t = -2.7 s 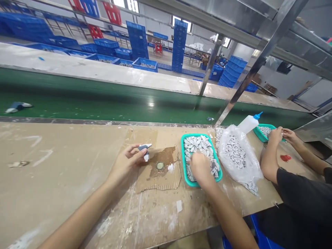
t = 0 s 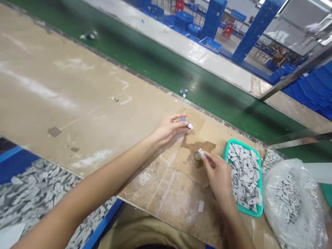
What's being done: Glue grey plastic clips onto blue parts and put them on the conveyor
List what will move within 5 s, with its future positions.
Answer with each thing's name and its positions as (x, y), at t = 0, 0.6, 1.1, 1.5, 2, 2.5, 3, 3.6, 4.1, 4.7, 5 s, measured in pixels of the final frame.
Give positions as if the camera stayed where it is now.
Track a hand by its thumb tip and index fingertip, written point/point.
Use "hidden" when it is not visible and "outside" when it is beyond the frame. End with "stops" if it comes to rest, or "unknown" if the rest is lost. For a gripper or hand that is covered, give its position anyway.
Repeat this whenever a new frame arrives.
blue and grey plastic part: (186, 122) (183, 122) (189, 128) (192, 134) (201, 153) (201, 154) (203, 155) (197, 152) (198, 149) (191, 141) (191, 140)
small grey plastic clip: (201, 153) (196, 154) (196, 155) (204, 150) (205, 152) (203, 152) (205, 152) (200, 150) (207, 147) (196, 137) (197, 136)
left hand: (188, 123)/(186, 116) (189, 123)/(189, 122) (193, 130)/(194, 129) (195, 140)/(195, 135) (202, 160)/(204, 154) (203, 162)/(205, 156) (205, 161)/(206, 156) (201, 156)/(203, 154) (208, 152)/(208, 142) (194, 145)/(198, 135) (194, 143)/(199, 136)
right hand: (203, 157)/(200, 152) (199, 160)/(198, 158) (198, 160)/(197, 158) (206, 156)/(205, 149) (212, 159)/(208, 151) (212, 159)/(205, 151) (215, 161)/(207, 151) (213, 163)/(201, 151) (220, 160)/(221, 145) (265, 158)/(264, 146) (235, 163)/(231, 161)

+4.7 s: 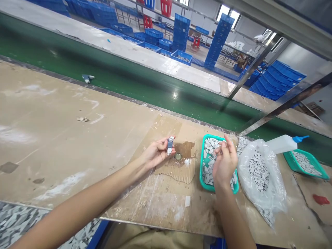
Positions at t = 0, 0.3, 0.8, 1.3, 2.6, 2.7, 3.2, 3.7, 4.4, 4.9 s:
blue and grey plastic part: (170, 145) (170, 144) (170, 144) (165, 134) (159, 100) stops
small grey plastic clip: (171, 139) (172, 139) (172, 139) (168, 128) hidden hidden hidden hidden hidden hidden
small grey plastic clip: hidden hidden hidden (206, 147) (188, 148) (184, 150) (176, 153) stops
left hand: (170, 147)/(173, 137) (170, 145)/(174, 138) (168, 146)/(171, 139) (166, 133)/(167, 130) (162, 111)/(166, 108) stops
right hand: (226, 143)/(227, 134) (211, 154)/(208, 153) (208, 157)/(207, 155) (209, 150)/(204, 144) (190, 150)/(189, 144) (185, 152)/(185, 148) (177, 158)/(178, 157) (177, 160)/(175, 158) (177, 160)/(174, 157) (178, 159)/(174, 154)

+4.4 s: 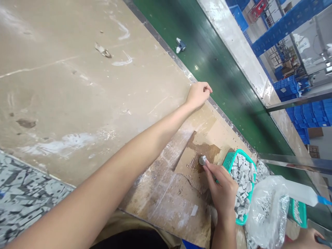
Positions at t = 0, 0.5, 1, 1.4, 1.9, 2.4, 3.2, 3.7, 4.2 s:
small grey plastic clip: (204, 160) (208, 160) (210, 159) (203, 155) hidden hidden (213, 161) stops
left hand: (205, 92)/(211, 94) (205, 92)/(212, 93) (210, 93)/(213, 94) (215, 94)/(216, 95) unknown
right hand: (207, 169)/(204, 164) (210, 171)/(207, 163) (209, 167)/(206, 159) (202, 162)/(201, 155) (202, 162)/(200, 155) (200, 161)/(198, 156) (216, 168)/(210, 161) stops

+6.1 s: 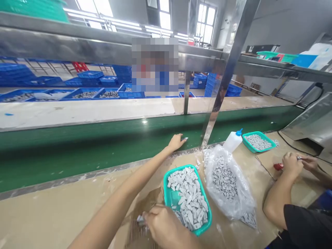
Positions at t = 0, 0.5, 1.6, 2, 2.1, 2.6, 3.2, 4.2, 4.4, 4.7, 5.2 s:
blue and grey plastic part: (185, 139) (164, 151) (115, 235) (115, 232) (116, 230) (127, 223) (132, 226) (137, 237) (133, 246) outside (124, 240)
small grey plastic clip: (141, 219) (142, 217) (136, 220) (136, 219) (136, 218) (137, 215) (140, 214) (139, 224) (136, 232) (128, 238) (120, 232)
left hand: (185, 140)/(184, 137) (166, 151)/(166, 152) (132, 231)/(136, 220) (132, 230)/(134, 222) (132, 229)/(134, 221) (136, 223)/(135, 217) (136, 220)/(142, 206) (139, 233)/(141, 222) (135, 239)/(137, 229) outside/(131, 234) (120, 243)/(122, 230)
right hand: (146, 221)/(143, 222) (148, 218)/(142, 214) (145, 223)/(135, 221) (148, 222)/(134, 222) (148, 221)/(133, 222) (145, 221)/(131, 221) (153, 207)/(148, 201) (159, 201)/(155, 195) (164, 196)/(161, 192) (172, 196)/(169, 198) (176, 205)/(172, 211)

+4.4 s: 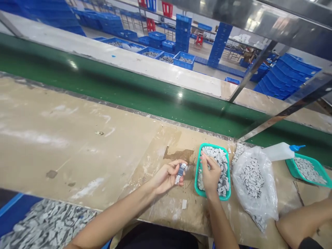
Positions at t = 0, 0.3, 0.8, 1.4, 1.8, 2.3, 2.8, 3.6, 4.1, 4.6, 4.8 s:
blue and grey plastic part: (181, 173) (178, 173) (173, 166) (174, 135) (173, 114) (167, 110) (145, 103) stops
blue and grey plastic part: (228, 128) (228, 128) (228, 128) (228, 128) (228, 128) (228, 128) (228, 128) (174, 131) (153, 137) (154, 139) (155, 139)
small grey plastic clip: (184, 167) (180, 167) (174, 160) (177, 132) (176, 114) (171, 109) hidden hidden hidden hidden hidden
small grey plastic clip: hidden hidden hidden hidden hidden hidden (205, 160) (200, 159) (179, 161) (175, 163) (174, 164)
left hand: (182, 170)/(184, 165) (179, 172)/(182, 166) (173, 166)/(175, 160) (177, 134)/(174, 132) (175, 115)/(173, 111) (168, 112)/(168, 108) (208, 125)/(207, 121) (179, 135)/(179, 128) (167, 138)/(168, 131) (166, 138)/(166, 135) (167, 138)/(167, 135)
right hand: (203, 157)/(200, 153) (202, 162)/(199, 162) (202, 170)/(197, 171) (209, 161)/(204, 157) (201, 179)/(198, 174) (203, 177)/(197, 177) (207, 160)/(205, 158) (201, 160)/(200, 157) (179, 165)/(180, 162) (175, 167)/(176, 166) (177, 170)/(174, 167)

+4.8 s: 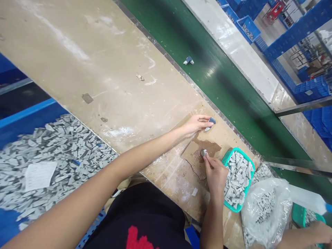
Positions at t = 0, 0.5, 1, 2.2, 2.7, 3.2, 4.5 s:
blue and grey plastic part: (211, 122) (212, 126) (219, 148) (218, 156) (208, 134) (216, 131) hidden
small grey plastic clip: (204, 153) (206, 152) (227, 156) (218, 155) (208, 128) (207, 122) hidden
left hand: (216, 125)/(212, 120) (216, 128)/(212, 124) (216, 154)/(219, 147) (216, 162)/(218, 152) (205, 132)/(207, 128) (205, 129)/(207, 123) (231, 105)/(230, 99)
right hand: (206, 160)/(202, 155) (208, 163)/(205, 155) (228, 163)/(229, 156) (218, 162)/(213, 154) unknown

